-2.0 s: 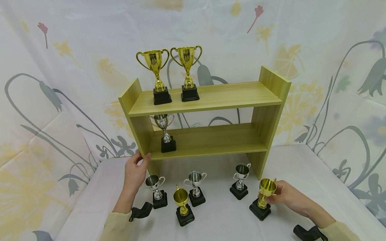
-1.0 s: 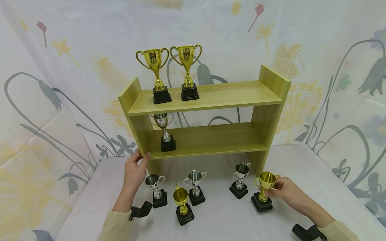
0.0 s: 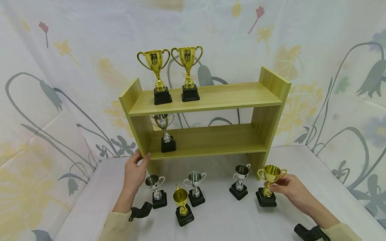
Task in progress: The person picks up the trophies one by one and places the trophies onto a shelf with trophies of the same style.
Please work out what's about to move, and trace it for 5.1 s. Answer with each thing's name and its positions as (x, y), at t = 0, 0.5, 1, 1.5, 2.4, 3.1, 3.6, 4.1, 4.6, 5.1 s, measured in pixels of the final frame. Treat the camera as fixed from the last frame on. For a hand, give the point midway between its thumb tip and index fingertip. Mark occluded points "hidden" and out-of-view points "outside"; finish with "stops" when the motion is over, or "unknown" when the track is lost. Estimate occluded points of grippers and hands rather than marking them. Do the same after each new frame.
gold trophy with black base: (268, 185) (269, 183) (271, 181) (272, 178) (272, 174) (271, 171) (270, 166) (270, 160) (269, 153) (266, 149)
right hand: (268, 184) (268, 182) (271, 180) (270, 176) (271, 172) (270, 169) (268, 164) (269, 159) (266, 152) (264, 148)

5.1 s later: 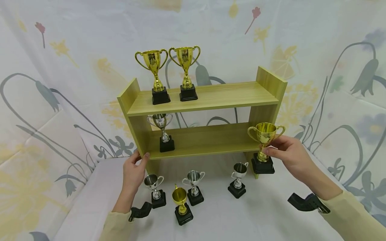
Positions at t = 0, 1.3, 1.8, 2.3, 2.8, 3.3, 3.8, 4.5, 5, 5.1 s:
gold trophy with black base: (264, 147) (261, 120) (257, 106) (254, 99) (252, 94) (251, 90) (249, 85) (242, 78) (239, 75) (239, 74)
right hand: (262, 146) (259, 120) (255, 107) (252, 100) (251, 93) (249, 89) (247, 83) (241, 75) (238, 69) (237, 68)

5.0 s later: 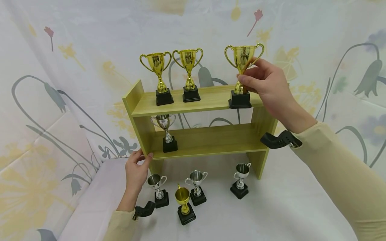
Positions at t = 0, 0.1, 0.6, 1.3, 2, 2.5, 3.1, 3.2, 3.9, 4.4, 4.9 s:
gold trophy with black base: (241, 76) (241, 76) (235, 73) (230, 75) (226, 74) (221, 73) (217, 72) stops
right hand: (239, 71) (239, 70) (235, 68) (230, 69) (226, 69) (222, 67) (217, 68) stops

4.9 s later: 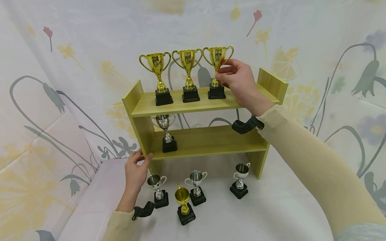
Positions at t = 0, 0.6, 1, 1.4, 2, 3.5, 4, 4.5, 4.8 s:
right hand: (218, 69) (220, 72) (224, 75) (227, 79) (232, 88) (222, 121) (213, 140) (204, 158) (200, 169)

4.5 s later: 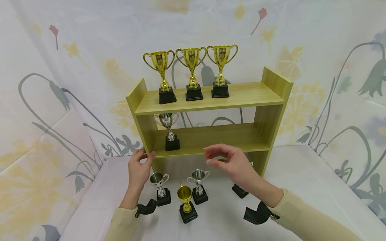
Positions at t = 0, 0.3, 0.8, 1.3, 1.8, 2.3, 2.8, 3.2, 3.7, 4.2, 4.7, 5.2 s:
right hand: (207, 157) (203, 168) (199, 180) (197, 188) (196, 194) (192, 199) (190, 200) (187, 200) stops

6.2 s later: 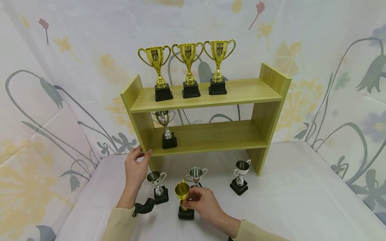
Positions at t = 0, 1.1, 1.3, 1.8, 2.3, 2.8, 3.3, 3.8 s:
gold trophy with black base: (184, 200) (188, 197) (189, 195) (193, 188) (201, 177) (208, 167) (216, 159) (224, 153)
right hand: (184, 200) (188, 197) (189, 195) (194, 187) (200, 177) (208, 167) (215, 158) (224, 152)

